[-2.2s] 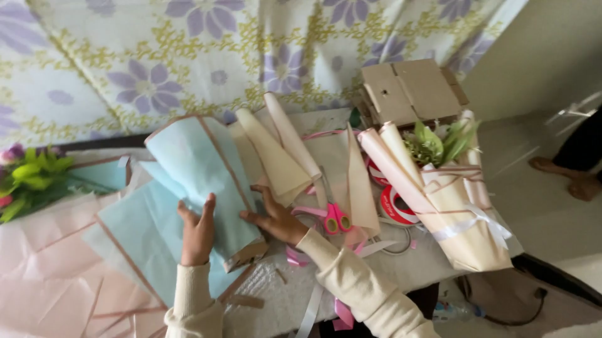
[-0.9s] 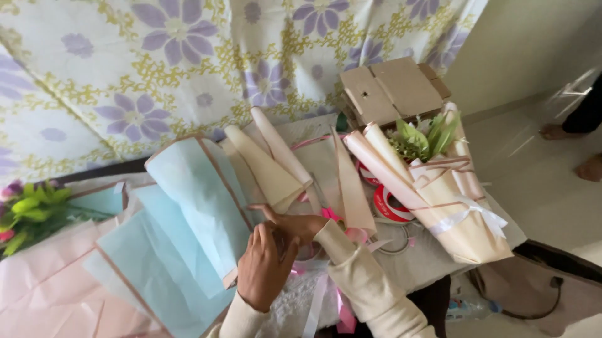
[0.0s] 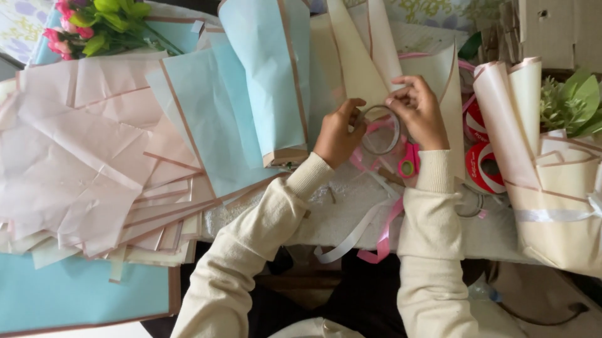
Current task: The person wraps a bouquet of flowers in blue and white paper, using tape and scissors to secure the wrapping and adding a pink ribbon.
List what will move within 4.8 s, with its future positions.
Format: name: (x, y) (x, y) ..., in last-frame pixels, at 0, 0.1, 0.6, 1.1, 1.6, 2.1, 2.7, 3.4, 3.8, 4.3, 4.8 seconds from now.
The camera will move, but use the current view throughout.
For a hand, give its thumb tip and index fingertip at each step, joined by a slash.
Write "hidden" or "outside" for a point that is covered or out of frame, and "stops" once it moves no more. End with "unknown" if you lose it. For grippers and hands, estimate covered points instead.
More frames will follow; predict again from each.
roll of clear tape: (380, 131) (370, 126) (368, 97) (373, 91) (389, 92) (381, 92) (377, 91) (361, 96) (358, 94) (365, 104) (366, 103)
pink-handled scissors: (408, 156) (408, 156) (408, 156) (408, 156) (408, 156) (408, 156) (408, 156) (389, 107) (383, 105) (376, 108) (377, 103)
left hand: (364, 123)/(365, 102) (362, 117)/(365, 101) (355, 103)/(362, 94) (360, 100)/(362, 81) (375, 114)/(377, 102) (373, 112)/(373, 119) (372, 115)/(381, 106) (373, 124)/(371, 100) (369, 122)/(368, 101) (371, 128)/(370, 96) (373, 124)/(372, 92)
right hand: (388, 100)/(394, 79) (385, 99)/(387, 86) (358, 112)/(364, 76) (359, 105)/(394, 61) (399, 91)/(400, 59) (387, 85)/(384, 64) (406, 110)/(413, 110) (394, 87)/(389, 82) (390, 85)/(382, 84) (368, 97)/(367, 99) (369, 87)/(364, 97)

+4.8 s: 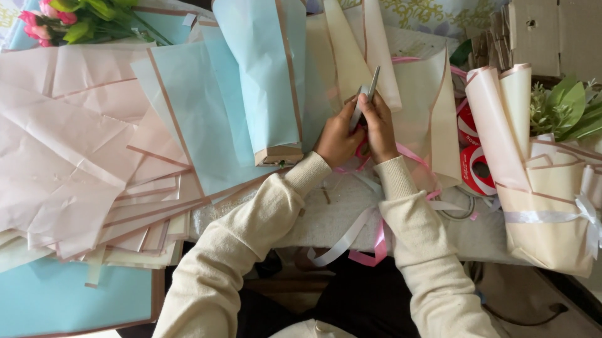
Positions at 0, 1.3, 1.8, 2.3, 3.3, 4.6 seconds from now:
roll of clear tape: (358, 108) (351, 125) (360, 130) (360, 123) (322, 96) (318, 73)
pink-handled scissors: (368, 108) (354, 139) (369, 149) (368, 138) (345, 106) (358, 92)
left hand: (365, 128)/(364, 97) (356, 144)/(353, 135) (374, 154)/(367, 148) (369, 146)/(367, 134) (348, 113)/(342, 103) (327, 95)/(341, 87)

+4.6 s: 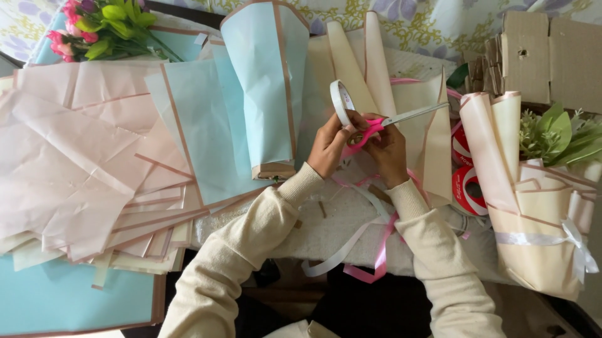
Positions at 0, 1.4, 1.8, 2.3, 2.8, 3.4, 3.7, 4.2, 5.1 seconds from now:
roll of clear tape: (342, 105) (365, 122) (371, 120) (370, 123) (370, 118) (368, 117) (370, 120) (369, 120) (362, 123)
pink-handled scissors: (381, 124) (389, 132) (390, 128) (396, 128) (389, 129) (391, 129) (391, 132) (386, 136) (375, 134)
left hand: (351, 127)/(365, 120) (357, 144)/(367, 150) (362, 133)/(365, 148) (359, 147)/(367, 145) (361, 138)/(362, 146) (357, 138)/(365, 143) (357, 140)/(365, 145) (357, 142)/(363, 146) (352, 130)/(364, 135)
right hand: (354, 140)/(366, 115) (347, 153)/(381, 117) (350, 152)/(383, 117) (355, 150)/(389, 113) (352, 148)/(387, 118) (350, 150)/(387, 113) (353, 145)/(391, 115) (350, 143)/(387, 120) (350, 142)/(375, 125)

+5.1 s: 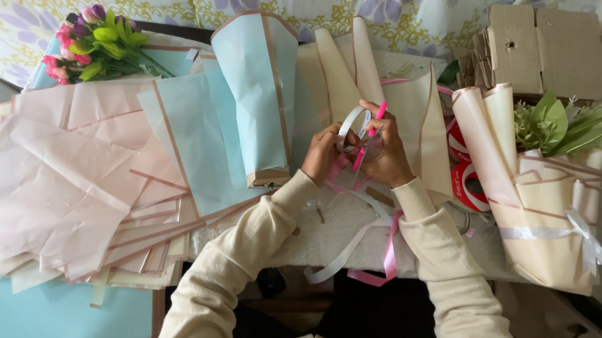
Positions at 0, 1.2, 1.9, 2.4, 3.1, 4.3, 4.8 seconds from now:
roll of clear tape: (354, 129) (357, 129) (352, 155) (355, 155) (365, 154) (376, 143) (370, 142)
pink-handled scissors: (368, 139) (374, 131) (368, 164) (376, 162) (385, 143) (409, 126) (400, 126)
left hand: (345, 137)/(357, 141) (348, 148)/(358, 147) (350, 183)/(357, 185) (351, 171)/(358, 170) (368, 162)/(363, 128) (362, 157)/(365, 164) (357, 156)/(357, 168)
right hand: (344, 149)/(367, 130) (347, 157)/(367, 120) (352, 190)/(365, 156) (349, 174)/(368, 141) (352, 171)/(370, 130) (385, 138)/(395, 120) (372, 141)/(388, 118)

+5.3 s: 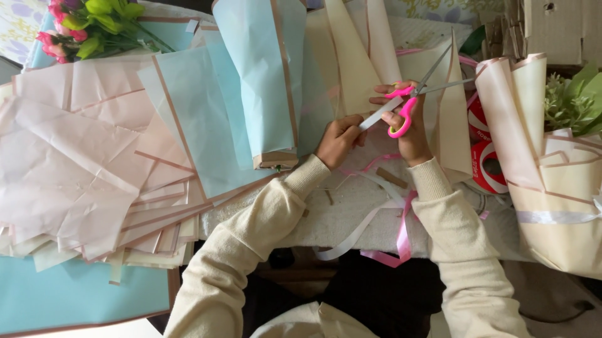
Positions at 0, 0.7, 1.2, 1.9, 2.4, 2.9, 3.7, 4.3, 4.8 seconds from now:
roll of clear tape: (380, 114) (384, 114) (383, 113) (384, 114) (391, 105) (367, 98) (354, 99) (348, 104) (352, 97)
pink-handled scissors: (416, 92) (419, 92) (417, 91) (419, 89) (445, 94) (406, 120) (399, 115) (395, 116) (400, 110)
left hand: (361, 128)/(365, 140) (367, 127)/(372, 137) (365, 129)/(369, 139) (364, 125)/(372, 136) (373, 119)/(381, 130) (373, 128)/(374, 124) (368, 128)/(370, 119) stops
right hand: (384, 110)/(400, 86) (391, 108)/(403, 85) (387, 110)/(401, 84) (393, 110)/(402, 86) (405, 100)/(436, 81) (375, 110)/(397, 104) (380, 110)/(397, 103) (371, 112)/(391, 104) (373, 110)/(391, 98)

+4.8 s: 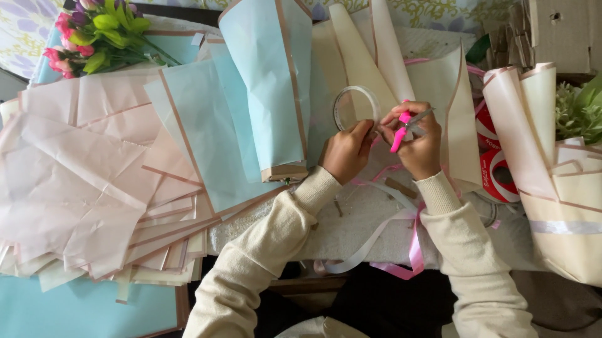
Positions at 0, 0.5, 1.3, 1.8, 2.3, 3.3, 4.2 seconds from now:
roll of clear tape: (356, 110) (355, 112) (361, 121) (359, 128) (369, 136) (374, 146) (364, 160)
pink-handled scissors: (405, 124) (411, 119) (423, 113) (422, 109) (424, 107) (462, 101) (421, 101)
left hand: (373, 137)/(374, 130) (373, 140)/(374, 131) (377, 141)/(377, 136) (380, 146)/(376, 132) (380, 161)/(384, 112) (387, 147)/(386, 133) (383, 148)/(393, 102)
right hand: (378, 124)/(395, 112) (381, 122)/(401, 110) (385, 123)/(406, 109) (381, 123)/(407, 108) (386, 122)/(407, 106) (411, 104)/(441, 94) (411, 126)/(400, 106)

